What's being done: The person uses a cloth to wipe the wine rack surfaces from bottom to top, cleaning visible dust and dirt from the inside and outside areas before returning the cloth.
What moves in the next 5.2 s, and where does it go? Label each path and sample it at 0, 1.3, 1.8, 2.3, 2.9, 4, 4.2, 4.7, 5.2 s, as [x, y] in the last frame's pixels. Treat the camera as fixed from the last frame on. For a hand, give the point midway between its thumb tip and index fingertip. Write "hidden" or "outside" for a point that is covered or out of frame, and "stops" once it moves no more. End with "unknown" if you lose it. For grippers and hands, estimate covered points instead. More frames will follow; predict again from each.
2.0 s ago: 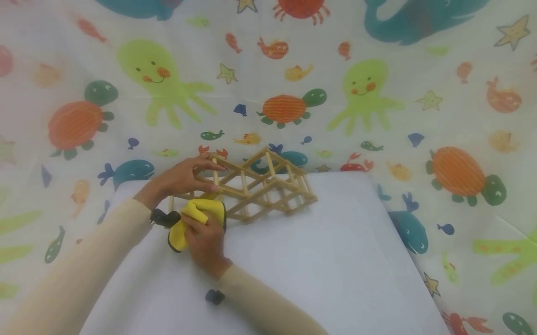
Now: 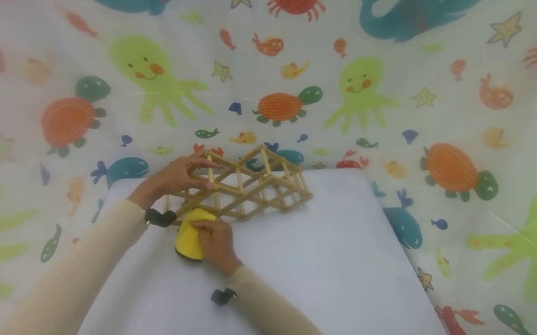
yellow cloth with dark trim: [194, 233] hidden [227, 231] [269, 217] [263, 222] [277, 211] [290, 209] [315, 202] [288, 211]

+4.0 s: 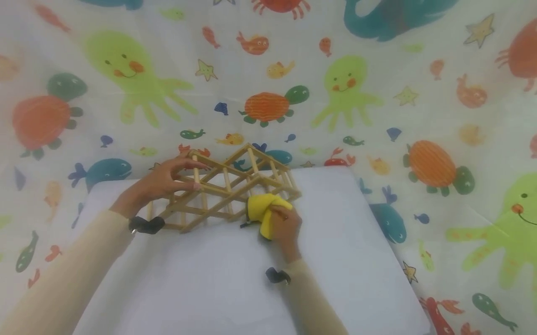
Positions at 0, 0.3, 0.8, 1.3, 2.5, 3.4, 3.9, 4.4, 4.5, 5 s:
yellow cloth with dark trim: [266, 212] [279, 210] [304, 201] [277, 212] [272, 217] [273, 218] [241, 219] [216, 225] stops
right hand: [271, 209] [284, 208] [305, 199] [277, 209] [275, 216] [271, 219] [239, 215] [213, 224] [211, 223] [215, 225]

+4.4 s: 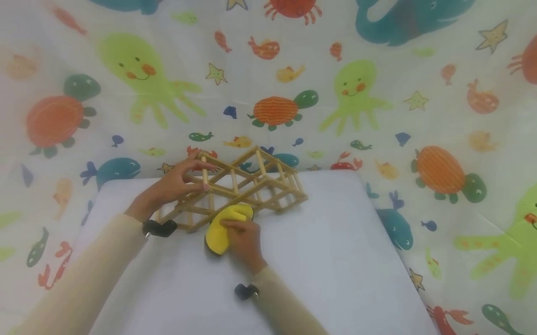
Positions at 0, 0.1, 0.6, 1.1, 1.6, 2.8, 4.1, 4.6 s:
yellow cloth with dark trim: [224, 227] [224, 227] [227, 230] [230, 237] [207, 240] [213, 247] [272, 162] [271, 162]
right hand: [221, 226] [219, 226] [223, 228] [227, 236] [200, 239] [218, 238] [273, 163] [268, 163]

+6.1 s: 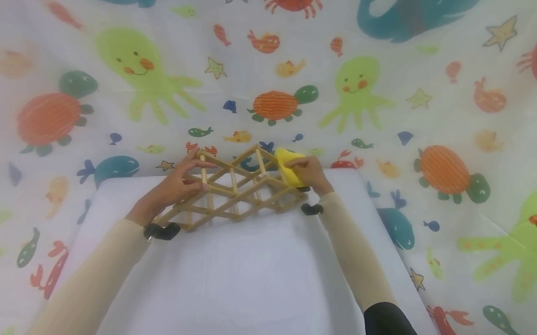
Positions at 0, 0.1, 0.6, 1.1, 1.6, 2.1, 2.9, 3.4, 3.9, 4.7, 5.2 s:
yellow cloth with dark trim: [289, 167] [292, 169] [274, 139] [239, 150] [231, 161] [232, 163] [229, 167] [225, 167] [203, 139] [179, 158] [171, 174]
left hand: [206, 177] [204, 177] [203, 170] [202, 168] [202, 169] [201, 169] [197, 166] [193, 168] [152, 197] [152, 209] [152, 211]
right hand: [287, 166] [289, 166] [273, 135] [233, 146] [227, 166] [224, 160] [219, 165] [219, 167] [201, 132] [179, 159] [172, 169]

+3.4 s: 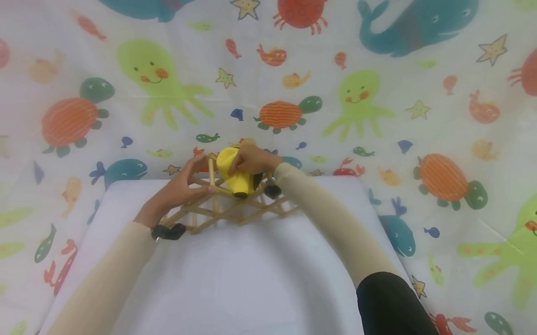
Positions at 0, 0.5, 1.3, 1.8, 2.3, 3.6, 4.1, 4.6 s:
yellow cloth with dark trim: [233, 171] [214, 143] [190, 161] [182, 177] [183, 175] [164, 189] [160, 197] [165, 192]
left hand: [203, 171] [162, 199] [161, 211] [161, 213] [161, 213] [163, 215] [167, 218] [165, 219]
right hand: [227, 170] [212, 137] [191, 162] [183, 172] [183, 164] [166, 175] [171, 186] [174, 179]

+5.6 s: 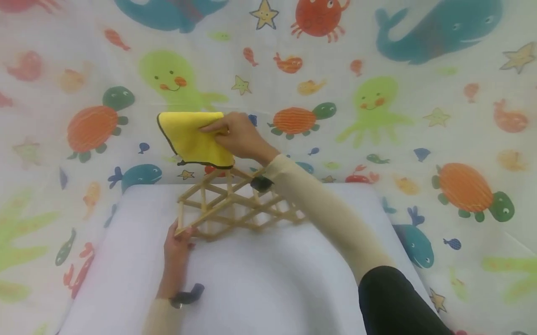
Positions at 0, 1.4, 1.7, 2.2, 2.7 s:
yellow cloth with dark trim: [195, 138] [306, 171] [308, 179] [319, 178] [311, 230]
left hand: [181, 223] [179, 217] [180, 217] [180, 216] [179, 212]
right hand: [205, 134] [304, 170] [307, 181] [324, 178] [321, 219]

